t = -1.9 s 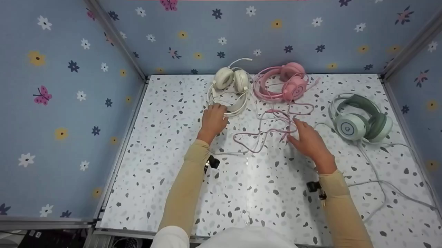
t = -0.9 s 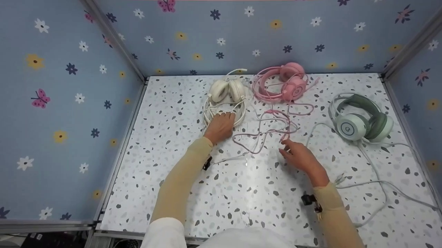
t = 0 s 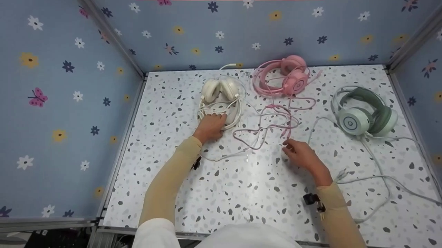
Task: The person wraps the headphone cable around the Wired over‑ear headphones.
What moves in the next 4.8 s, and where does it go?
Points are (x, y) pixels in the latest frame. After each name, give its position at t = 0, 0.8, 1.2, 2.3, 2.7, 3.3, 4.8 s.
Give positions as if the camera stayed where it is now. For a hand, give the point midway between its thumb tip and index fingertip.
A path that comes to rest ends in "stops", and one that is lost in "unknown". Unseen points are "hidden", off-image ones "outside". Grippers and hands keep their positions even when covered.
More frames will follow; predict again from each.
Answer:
white wired over-ear headphones: (220, 101) (218, 99) (227, 95) (235, 130) (226, 123) (219, 102) (251, 133)
left hand: (217, 120) (214, 99) (209, 96) (207, 119) (188, 111) (176, 101) (225, 114)
right hand: (277, 144) (282, 138) (284, 130) (295, 102) (323, 96) unknown

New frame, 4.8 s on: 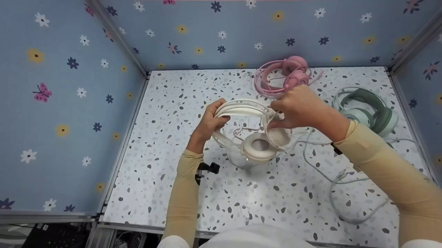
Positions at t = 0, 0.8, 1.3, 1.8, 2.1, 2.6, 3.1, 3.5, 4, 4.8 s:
white wired over-ear headphones: (251, 131) (256, 135) (257, 122) (256, 109) (252, 98) (248, 95) (237, 89) (225, 92) (229, 94) (248, 111)
left hand: (225, 112) (217, 112) (215, 107) (216, 101) (213, 97) (213, 96) (203, 96) (193, 97) (197, 95) (220, 102)
right hand: (270, 118) (262, 103) unknown

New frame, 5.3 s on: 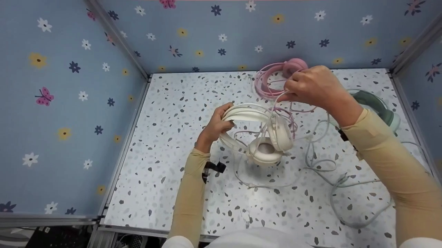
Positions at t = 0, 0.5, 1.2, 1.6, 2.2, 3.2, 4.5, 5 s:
white wired over-ear headphones: (258, 133) (252, 132) (252, 142) (252, 141) (255, 118) (228, 91) (247, 110) (253, 120)
left hand: (229, 118) (223, 117) (221, 121) (216, 117) (214, 114) (193, 99) (215, 104) (223, 107)
right hand: (284, 94) (297, 87) (278, 86) (269, 112) (258, 135) (274, 156) (282, 100) (289, 91)

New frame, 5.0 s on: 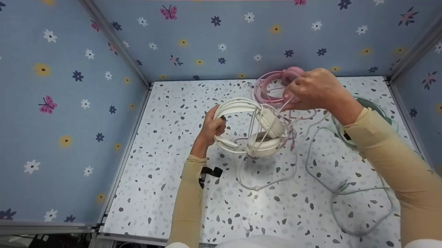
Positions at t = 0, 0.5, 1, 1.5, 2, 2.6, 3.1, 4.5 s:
white wired over-ear headphones: (252, 127) (255, 145) (253, 144) (249, 130) (253, 122) (224, 99) (223, 101) (255, 123)
left hand: (223, 114) (227, 125) (220, 123) (210, 121) (211, 118) (189, 109) (188, 112) (223, 119)
right hand: (287, 99) (286, 92) (276, 102) unknown

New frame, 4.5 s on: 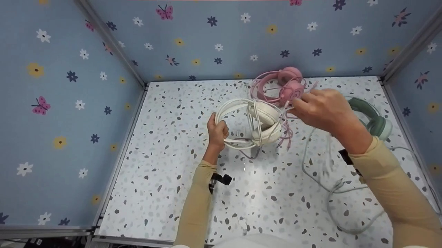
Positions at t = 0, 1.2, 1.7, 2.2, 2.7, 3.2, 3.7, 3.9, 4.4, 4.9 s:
white wired over-ear headphones: (251, 123) (261, 148) (259, 134) (253, 121) (237, 107) (224, 109) (228, 114) (236, 119) (256, 134) (261, 146)
left hand: (219, 119) (229, 128) (217, 130) (213, 123) (201, 115) (190, 119) (194, 121) (202, 123) (223, 127) (232, 132)
right hand: (290, 107) (281, 109) (271, 122) unknown

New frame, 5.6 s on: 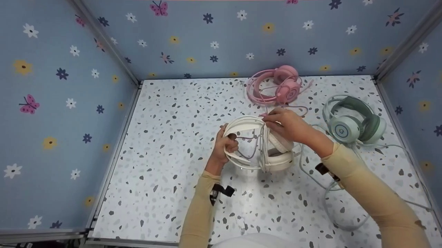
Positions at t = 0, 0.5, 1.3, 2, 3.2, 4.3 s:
white wired over-ear headphones: (259, 143) (259, 144) (258, 125) (249, 125) (203, 102) (203, 103)
left hand: (228, 134) (229, 135) (235, 134) (237, 132) (192, 101) (186, 104)
right hand: (259, 121) (258, 125) (265, 109) (261, 117) (275, 156) (278, 164)

